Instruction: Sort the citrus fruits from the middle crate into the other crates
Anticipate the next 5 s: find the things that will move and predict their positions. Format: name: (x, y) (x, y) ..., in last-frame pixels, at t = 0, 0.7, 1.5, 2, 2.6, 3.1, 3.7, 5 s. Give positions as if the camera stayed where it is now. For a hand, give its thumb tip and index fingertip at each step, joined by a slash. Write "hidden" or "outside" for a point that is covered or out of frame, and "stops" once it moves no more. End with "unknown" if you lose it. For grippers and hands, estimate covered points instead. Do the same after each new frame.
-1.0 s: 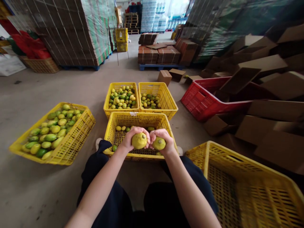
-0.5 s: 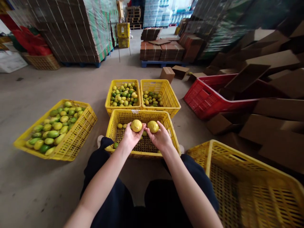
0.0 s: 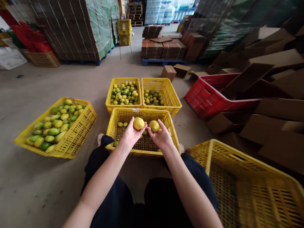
large yellow lemon: (138, 124) (144, 119) (137, 127) (139, 129) (158, 122) (154, 122) (156, 128) (155, 129)
round yellow lemon: (154, 126) (158, 121) (156, 120) (144, 120) (144, 117) (139, 121) (139, 124) (135, 123)
left hand: (133, 117)/(140, 118) (152, 125)/(143, 112) (135, 115)/(139, 118) (136, 118)/(142, 118) (146, 121)/(141, 109) (135, 113)/(139, 116) (135, 114)/(143, 117) (133, 116)/(140, 116)
right hand: (157, 120)/(153, 122) (150, 125)/(161, 116) (154, 122)/(162, 111) (135, 136)/(138, 120) (151, 127)/(163, 116) (150, 126)/(157, 119) (159, 118)/(155, 121) (156, 124)/(150, 122)

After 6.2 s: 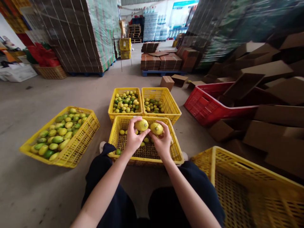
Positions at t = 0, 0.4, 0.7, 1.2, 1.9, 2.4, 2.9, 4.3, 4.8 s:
large yellow lemon: (157, 129) (158, 128) (155, 127) (156, 125) (156, 131) (156, 133) (159, 132) (173, 136) (160, 141)
round yellow lemon: (141, 125) (142, 124) (142, 126) (140, 124) (138, 125) (136, 127) (135, 128) hidden hidden
left hand: (150, 130)/(142, 120) (150, 130)/(142, 120) (142, 121)/(139, 121) (135, 119)/(140, 118) (135, 120)/(140, 121) (132, 121)/(139, 121) (133, 122)/(136, 116) unknown
right hand: (150, 132)/(156, 122) (150, 131)/(158, 122) (152, 130)/(156, 124) (160, 127)/(158, 122) (160, 124)/(156, 126) (158, 125)/(153, 127) (162, 124)/(159, 118) (174, 130)/(172, 127) (161, 135)/(159, 135)

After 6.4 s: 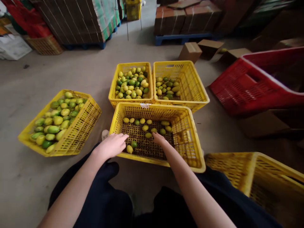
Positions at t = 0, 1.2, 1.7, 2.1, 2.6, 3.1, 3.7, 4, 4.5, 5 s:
spotted green-yellow lemon: (148, 135) (181, 155) (184, 155) (185, 154) (184, 152) (180, 146) (178, 146) (179, 146) (173, 155) (175, 152)
smooth oval yellow lemon: (126, 120) (126, 120) (129, 120) (134, 119) (145, 119) (158, 142) (156, 151) (158, 149) (156, 148) (154, 146)
left hand: (124, 142)/(128, 137) (132, 147)/(132, 148) (130, 122)/(131, 119) (132, 123)/(131, 121) (145, 119)/(144, 118) (160, 145)/(156, 133) (164, 160)/(158, 143) (168, 160)/(160, 141) (154, 137)/(161, 142) (150, 137)/(159, 144)
right hand: (150, 139)/(151, 136) (184, 158)/(179, 152) unknown

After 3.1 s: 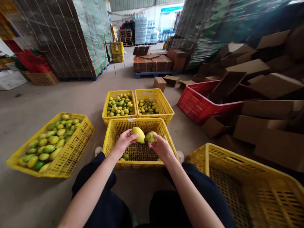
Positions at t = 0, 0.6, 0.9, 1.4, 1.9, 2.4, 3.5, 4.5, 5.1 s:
spotted green-yellow lemon: (151, 137) (148, 135) (149, 135) (149, 145) (151, 144) (148, 142) hidden (146, 134) (146, 136)
smooth oval yellow lemon: (138, 134) (135, 136) (136, 136) (137, 141) (137, 143) (136, 140) (136, 135) (134, 132) (134, 133)
left hand: (138, 134)/(137, 131) (141, 143)/(136, 132) (143, 143)/(138, 132) (136, 134)/(141, 138) (135, 137)/(141, 141) (131, 135)/(142, 140) (143, 141)/(135, 132) (130, 131)/(131, 130) (135, 134)/(136, 132)
right hand: (152, 135)/(151, 136) (146, 141)/(151, 130) (146, 140)/(150, 131) (148, 136)/(146, 138) (150, 135)/(149, 139) (149, 137)/(147, 137) unknown

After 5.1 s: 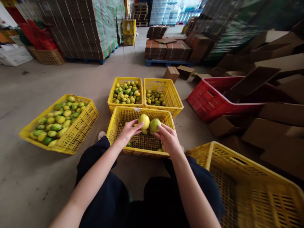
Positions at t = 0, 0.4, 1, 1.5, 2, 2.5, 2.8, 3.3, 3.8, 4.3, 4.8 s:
spotted green-yellow lemon: (155, 125) (153, 127) (147, 122) (142, 117) (145, 122) (144, 124) (140, 125) (139, 123) (146, 123) (143, 120) (140, 126)
smooth oval yellow lemon: (143, 122) (140, 131) (142, 132) (157, 125) (158, 126) (157, 127) (154, 129) (150, 128) (158, 125) (156, 126) (160, 133)
left hand: (144, 123)/(144, 121) (140, 121)/(147, 123) (140, 125)/(148, 121) (140, 116)/(141, 115) (150, 127)/(146, 117) (142, 116)/(144, 121) (136, 117)/(144, 125) (135, 115)/(141, 123) (151, 128)/(144, 119) (140, 116)/(143, 115) (142, 117)/(144, 123)
right hand: (159, 126)/(155, 122) (152, 128)/(156, 123) (139, 139)/(141, 124) (153, 130)/(159, 121) (154, 130)/(164, 123) (159, 125)/(160, 124) (157, 122)/(152, 125) (154, 124)/(151, 125) (153, 129)/(164, 122) (161, 126)/(160, 120) (161, 124)/(158, 128)

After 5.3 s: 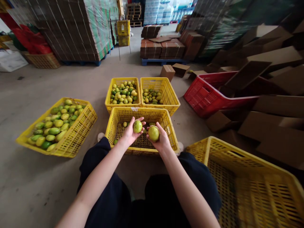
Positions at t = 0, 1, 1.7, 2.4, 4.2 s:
spotted green-yellow lemon: (137, 127) (134, 125) (135, 127) (135, 125) (141, 122)
smooth oval yellow lemon: (153, 133) (152, 131) (154, 131) (153, 132) (153, 124)
left hand: (136, 117)/(142, 119) (133, 120)/(136, 116) (133, 117)/(136, 119) (134, 117)/(137, 119) (144, 124)/(141, 116)
right hand: (154, 123)/(152, 126) (153, 122)/(149, 126) (155, 123)/(151, 125) (154, 123)/(150, 125) (149, 129)/(155, 117)

